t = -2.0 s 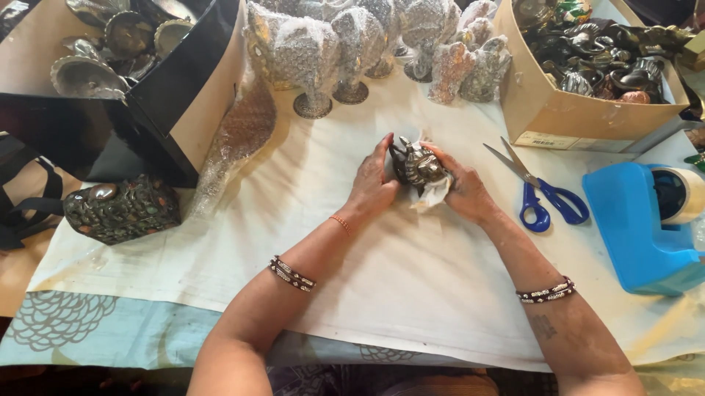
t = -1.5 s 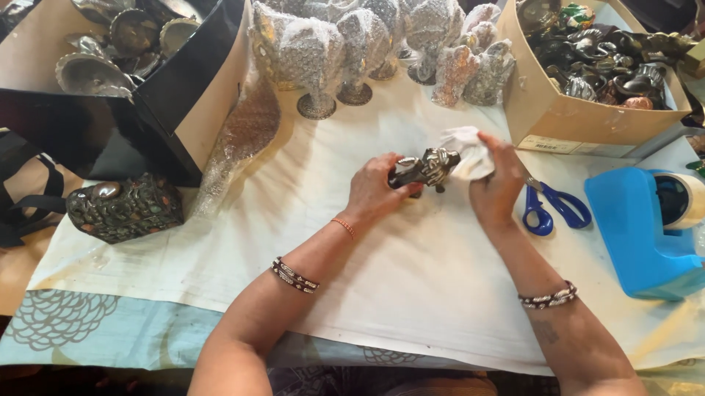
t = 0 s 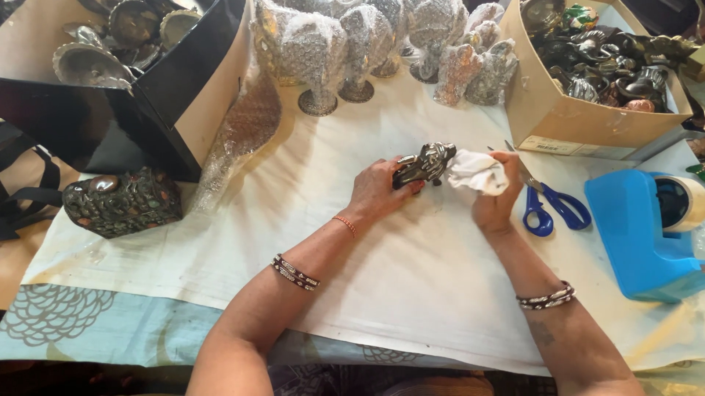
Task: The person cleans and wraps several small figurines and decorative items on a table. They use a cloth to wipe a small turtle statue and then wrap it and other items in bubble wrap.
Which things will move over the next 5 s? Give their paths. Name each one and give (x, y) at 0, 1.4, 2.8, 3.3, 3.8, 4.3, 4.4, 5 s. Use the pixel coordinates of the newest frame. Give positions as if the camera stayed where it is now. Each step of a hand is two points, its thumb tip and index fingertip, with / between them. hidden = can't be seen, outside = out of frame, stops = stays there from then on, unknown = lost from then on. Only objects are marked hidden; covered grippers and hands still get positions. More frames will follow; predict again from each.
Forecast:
dark metal animal figurine: (424, 165) (421, 164) (402, 163) (411, 169) (400, 158) (403, 160) (405, 161) (400, 160)
white wiping cloth: (477, 173) (442, 184) (433, 182) (441, 168) (427, 172) (473, 152) (473, 157) (436, 170)
left hand: (422, 185)/(412, 167) (410, 164)/(407, 152) (418, 172)/(407, 143) (424, 188)/(415, 142) (404, 154)/(400, 133) stops
right hand: (475, 166)/(483, 155) (442, 181)/(443, 167) (432, 187)/(435, 167) (438, 176)/(443, 156) (431, 182)/(432, 163) (486, 154)/(494, 135) (472, 159)/(478, 139) (438, 181)/(435, 156)

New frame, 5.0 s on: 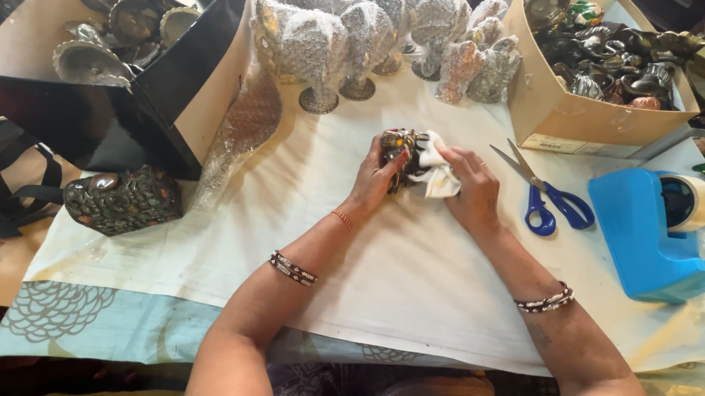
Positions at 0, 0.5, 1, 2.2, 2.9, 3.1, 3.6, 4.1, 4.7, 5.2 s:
dark metal animal figurine: (401, 157) (402, 158) (402, 157) (418, 177) (426, 182) (425, 180) (421, 177) (429, 175) (438, 183) (405, 173)
white wiping cloth: (437, 168) (440, 167) (440, 168) (442, 175) (457, 170) (444, 168) (447, 173) (462, 156) (465, 155) (432, 164)
left hand: (404, 152)/(400, 132) (408, 157)/(402, 133) (408, 154)/(399, 133) (435, 198)/(411, 135) (441, 210)/(417, 160) (439, 204)/(414, 154) (440, 197)/(415, 150) (436, 192)/(413, 161) (442, 205)/(426, 176) (424, 187)/(409, 155)
right hand: (439, 179)/(437, 154) (443, 176)/(442, 153) (440, 177)/(442, 154) (448, 175)/(449, 153) (454, 173)/(454, 157) (444, 183)/(443, 167) (454, 176)/(452, 159) (466, 161)/(464, 152) (468, 150)/(458, 146) (426, 187)/(426, 160)

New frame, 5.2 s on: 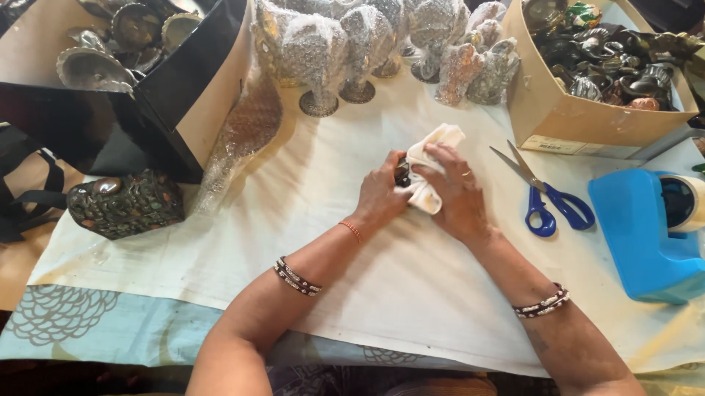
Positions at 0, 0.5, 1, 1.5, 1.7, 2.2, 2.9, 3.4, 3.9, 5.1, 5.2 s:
dark metal animal figurine: (404, 174) (433, 180) (432, 183) (420, 186) (431, 183) (413, 188) (427, 182) (417, 162) (417, 164) (425, 158) (425, 158)
white wiping cloth: (431, 165) (472, 150) (464, 161) (440, 174) (455, 156) (430, 181) (452, 154) (471, 156) (491, 159) (477, 164) (477, 164)
left hand: (423, 188)/(407, 156) (433, 202)/(424, 161) (432, 203)/(425, 155) (433, 206)/(424, 177) (433, 207)/(424, 178) (431, 203)/(422, 177) (435, 203)/(423, 183) (420, 183)/(413, 161) (418, 183)/(407, 156) (414, 169)/(405, 143) (418, 173)/(407, 148)
right hand: (424, 188)/(424, 161) (477, 148)/(472, 147) (461, 151)/(451, 157) (438, 174)/(441, 155) (460, 156)/(455, 152) (424, 179)/(432, 157) (458, 153)/(456, 145) (474, 151)/(480, 146) (442, 171)/(458, 133) (403, 197)/(401, 177) (399, 202)/(392, 183)

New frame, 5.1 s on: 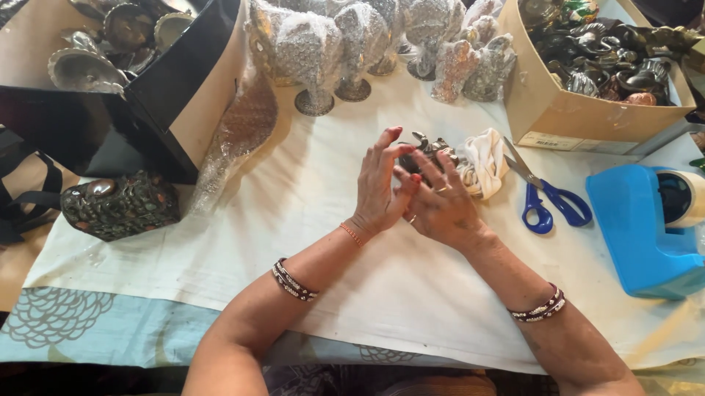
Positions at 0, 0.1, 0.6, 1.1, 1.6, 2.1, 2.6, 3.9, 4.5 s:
left hand: (415, 170)/(407, 144) (420, 174)/(409, 149) (432, 196)/(424, 180) (425, 198)/(424, 187) (426, 196)/(428, 182) (409, 168)/(412, 144) (379, 172)/(376, 149) (386, 175)/(381, 155) (385, 175)/(380, 155)
right hand: (405, 198)/(403, 178) (400, 204)/(394, 185) (403, 196)/(401, 180) (402, 194)/(399, 173) (408, 194)/(405, 179) (398, 215)/(395, 204) (385, 236)/(381, 209) outside/(680, 391) outside/(650, 386)

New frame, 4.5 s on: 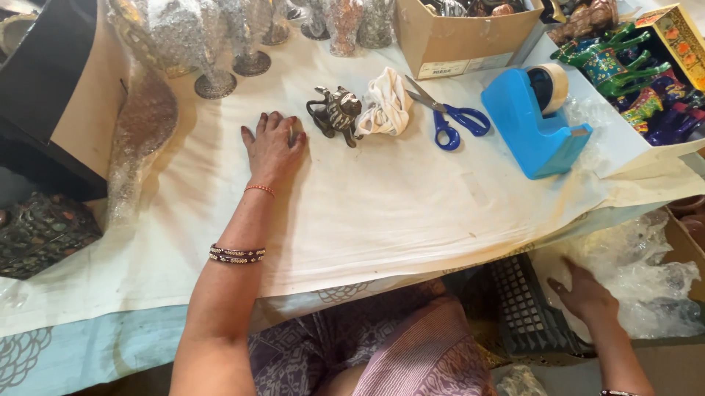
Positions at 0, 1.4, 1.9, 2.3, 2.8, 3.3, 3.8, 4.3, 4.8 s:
clear bubble wrap pouch: hidden (318, 96) (325, 134) (286, 123) (292, 124) (290, 124) (298, 126) stops
crumpled bubble wrap piece: hidden (450, 188) (448, 196) (545, 238) (588, 273) hidden hidden hidden hidden
crumpled bubble wrap piece: hidden (470, 171) (470, 171) (470, 171) (470, 171) (470, 171) (580, 202) (578, 273) hidden
left hand: (303, 137)/(293, 120) (324, 136)/(295, 93) (288, 115)/(284, 107) (246, 105)/(244, 102) (253, 106)/(253, 105) (253, 105)/(254, 104) (261, 107)/(262, 107) stops
right hand: (548, 280)/(566, 254) (324, 149)/(321, 110) (415, 207)/(418, 172) (564, 233)/(570, 230) (537, 282)/(544, 261) (536, 185)/(560, 154) (587, 233)/(590, 224) (543, 275)/(543, 262) (572, 271)/(583, 258)

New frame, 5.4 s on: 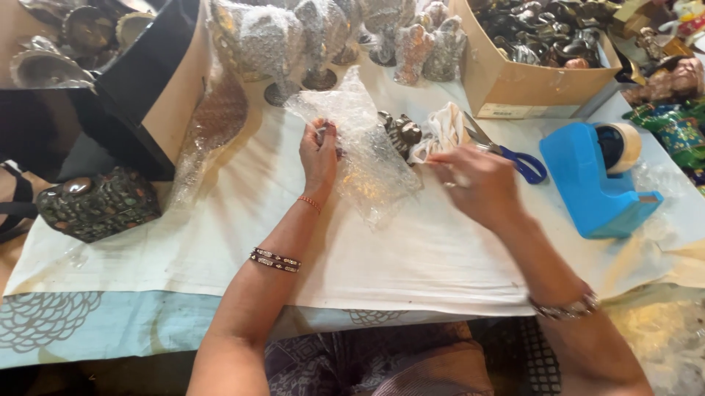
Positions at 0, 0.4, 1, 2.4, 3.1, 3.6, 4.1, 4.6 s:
dark metal animal figurine: (401, 133) (401, 133) (401, 133) (451, 122) stops
white wiping cloth: (441, 132) (441, 132) (460, 132) (496, 139) stops
clear bubble wrap pouch: (358, 145) (353, 144) (353, 144) (364, 147) (375, 139) (387, 131) (389, 137) (391, 155)
left hand: (332, 122)/(331, 121) (325, 121)/(326, 125) (327, 121)/(328, 126) (344, 126)/(343, 129) (345, 124)/(354, 136) (372, 137)/(344, 109) (341, 138)/(329, 105) (369, 137)/(362, 134)
right hand: (433, 166)/(436, 161) (407, 131)/(419, 109) (449, 138)/(450, 129) (437, 127)/(470, 99) (404, 144)/(397, 130) (420, 135)/(407, 135) (430, 135)/(427, 128) (405, 142)/(411, 114)

